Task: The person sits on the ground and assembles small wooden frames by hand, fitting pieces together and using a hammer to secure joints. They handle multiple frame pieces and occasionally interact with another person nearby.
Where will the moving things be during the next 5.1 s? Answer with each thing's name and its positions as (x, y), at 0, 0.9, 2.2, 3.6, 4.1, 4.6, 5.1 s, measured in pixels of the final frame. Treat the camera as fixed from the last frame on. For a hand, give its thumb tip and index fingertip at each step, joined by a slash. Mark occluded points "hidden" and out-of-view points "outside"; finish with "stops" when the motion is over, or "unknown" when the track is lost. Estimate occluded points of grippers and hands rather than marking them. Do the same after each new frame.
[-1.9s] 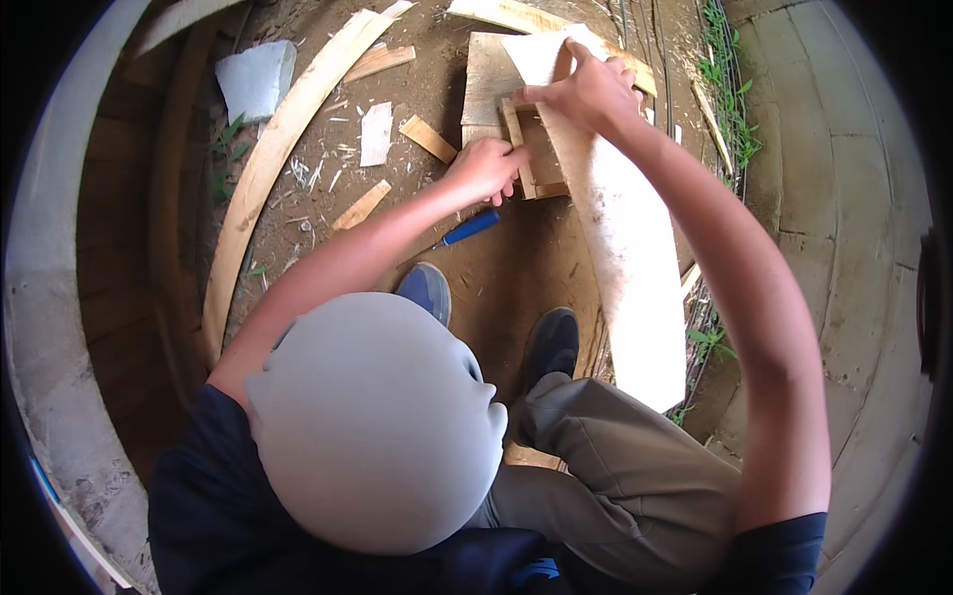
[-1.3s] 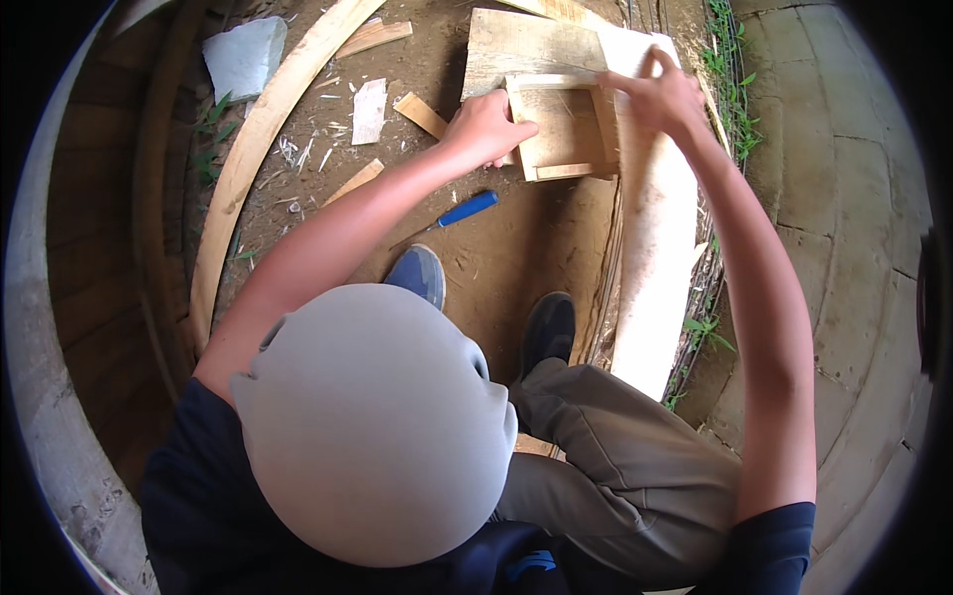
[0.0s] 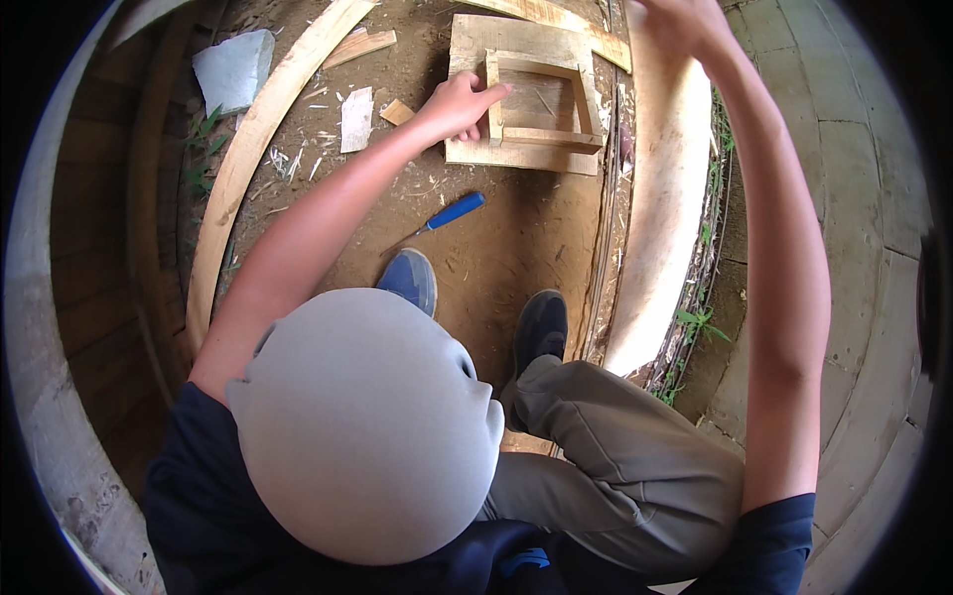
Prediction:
long thin plywood sheet: (667, 171) (681, 196) (702, 234) (647, 295) (623, 271) stops
small square wooden frame: (542, 103) (523, 123) (521, 125) (517, 154) stops
small wooden stool: (529, 445) (529, 445) (529, 445) (529, 445) (529, 445) (458, 451) (462, 383)
left hand: (511, 89)/(479, 98) (484, 113)/(456, 99) (459, 115)/(434, 119) (416, 165)/(421, 161) (385, 166)/(393, 161) (365, 172)/(369, 164) (332, 153)/(337, 144)
right hand: outside (639, 48)/(694, 32) (668, 126)/(716, 100) (617, 223)/(652, 177) (471, 429)/(440, 412) (423, 489)/(397, 462) (493, 443)/(468, 404)

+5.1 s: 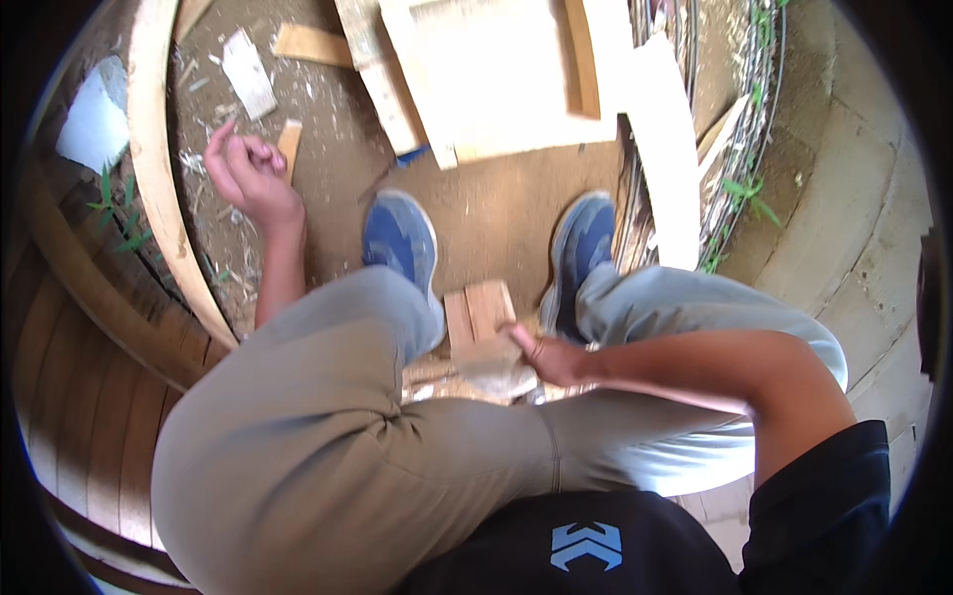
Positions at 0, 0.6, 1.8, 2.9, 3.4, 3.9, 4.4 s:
small wooden stool: (488, 339) (477, 320) (509, 322) (510, 330) stops
left hand: (234, 144)/(235, 125) (216, 171)/(211, 147) (179, 204)/(171, 167) (269, 132)/(267, 109) (203, 132)/(196, 122) (222, 93)/(208, 86) (204, 156)/(191, 149)
right hand: (531, 365)/(499, 329) (477, 353)/(454, 349) (510, 340)/(485, 351) (649, 242)/(648, 228) (485, 335)/(475, 319) (492, 382)/(476, 360) (582, 382)/(564, 356)

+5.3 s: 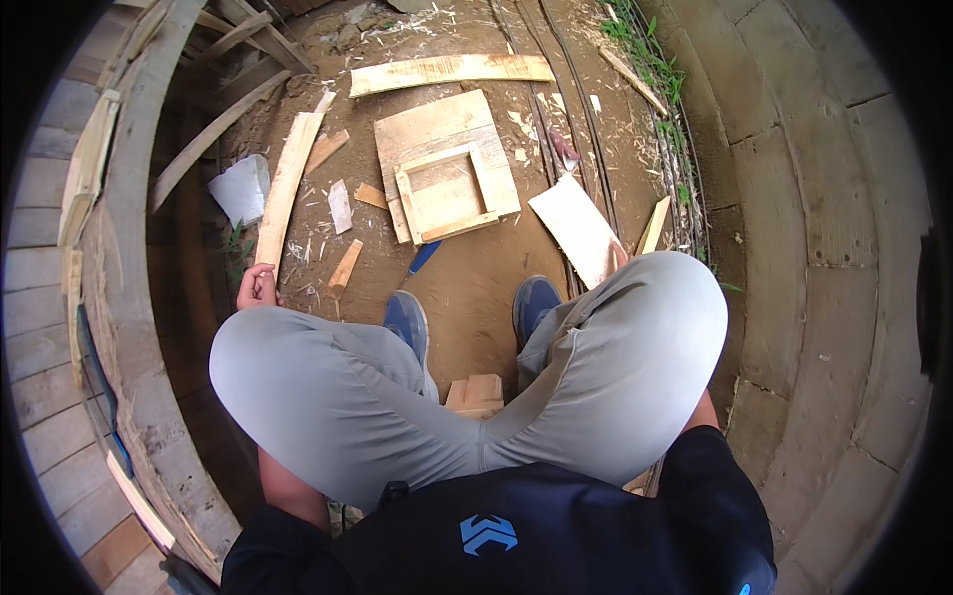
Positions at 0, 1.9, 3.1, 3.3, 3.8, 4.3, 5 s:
long thin plywood sheet: (587, 241) (503, 179) (505, 184) (507, 186) (507, 194) stops
left hand: (266, 272)/(269, 268) (395, 195)/(393, 193) (393, 201)/(392, 194) (395, 204)/(393, 198) (392, 212)/(390, 200) stops
right hand: (629, 290)/(641, 259) (547, 191)/(483, 153) (549, 190)/(486, 156) (547, 192)/(485, 159) (547, 204)/(483, 167) (551, 213)/(483, 170) (551, 219)/(483, 171)

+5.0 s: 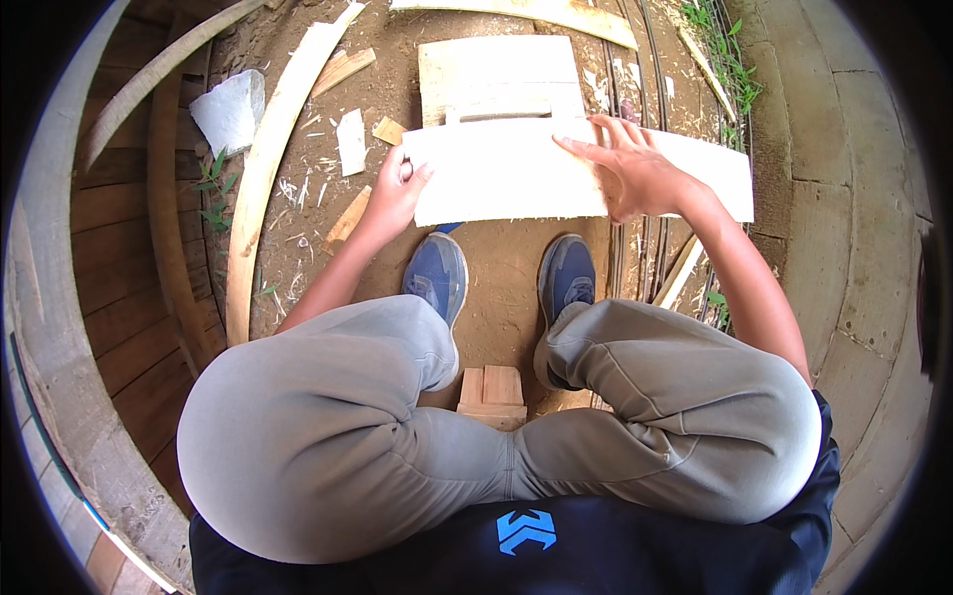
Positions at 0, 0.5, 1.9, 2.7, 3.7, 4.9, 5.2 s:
long thin plywood sheet: (578, 173) (575, 172) (577, 171) (575, 170) (571, 172) (568, 170) (557, 182)
left hand: (432, 164)/(428, 148) (432, 163)/(428, 147) (431, 164)/(428, 148) (431, 164)/(427, 148) (431, 162)/(427, 147) (422, 134)/(416, 124) (428, 97)/(419, 83)

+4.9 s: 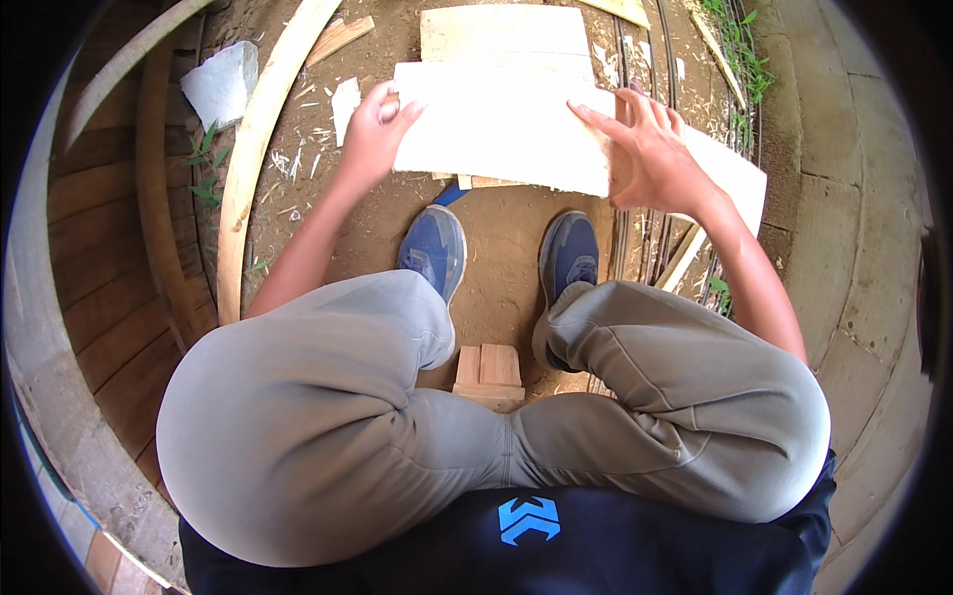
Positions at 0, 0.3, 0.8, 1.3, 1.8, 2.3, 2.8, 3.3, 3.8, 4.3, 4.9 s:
long thin plywood sheet: (578, 144) (565, 156) (569, 157) (568, 158) (568, 159) (563, 160) stops
left hand: (422, 101)/(416, 91) (431, 63)/(422, 49) (432, 65)/(421, 50) (430, 64)/(421, 48) (431, 65)/(420, 49) (434, 64)/(423, 44) (440, 56)/(431, 39) (444, 57)/(435, 40) (433, 80)/(391, 57) (448, 111)/(446, 117) (447, 111)/(443, 115)
right hand: (627, 188)/(580, 109) (588, 217)/(573, 123) (583, 218)/(576, 125) (583, 220)/(575, 127) (586, 220)/(575, 127) (583, 225)/(578, 132) (576, 230)/(581, 133) (569, 232)/(577, 139) stops

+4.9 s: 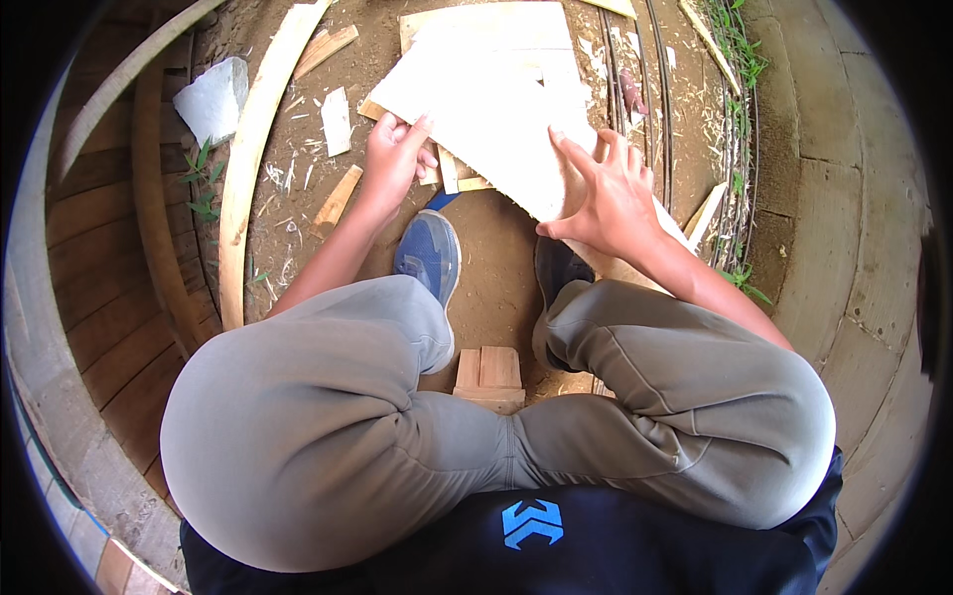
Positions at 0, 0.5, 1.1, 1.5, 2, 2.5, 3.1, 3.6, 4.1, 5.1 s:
long thin plywood sheet: (545, 161) (614, 90) (732, 88) (694, 80) (687, 92) (681, 90) (612, 44) (686, 98) (629, 128) (637, 123)
small square wooden frame: (463, 174) (463, 174) (463, 174) (500, 128) (498, 127) (496, 132) (501, 92) (491, 84) (392, 62) (491, 111)
left hand: (431, 116)/(428, 120) (369, 108)/(408, 113) (410, 123)/(405, 107) (449, 132)/(429, 116) (452, 134)/(421, 95) (442, 135)/(415, 97) (459, 105)/(420, 82) (435, 104)/(436, 103) (403, 94)/(413, 88) (455, 131)/(465, 152)
right hand: (559, 225)/(562, 134) (646, 182)/(619, 77) (791, 96)/(693, 45) (784, 77)/(644, 27) (736, 55)/(623, 45) (711, 38)/(617, 36) (599, 82)/outside (640, 93)/(681, 36) (616, 125)/(654, 73) (522, 180)/(529, 169)

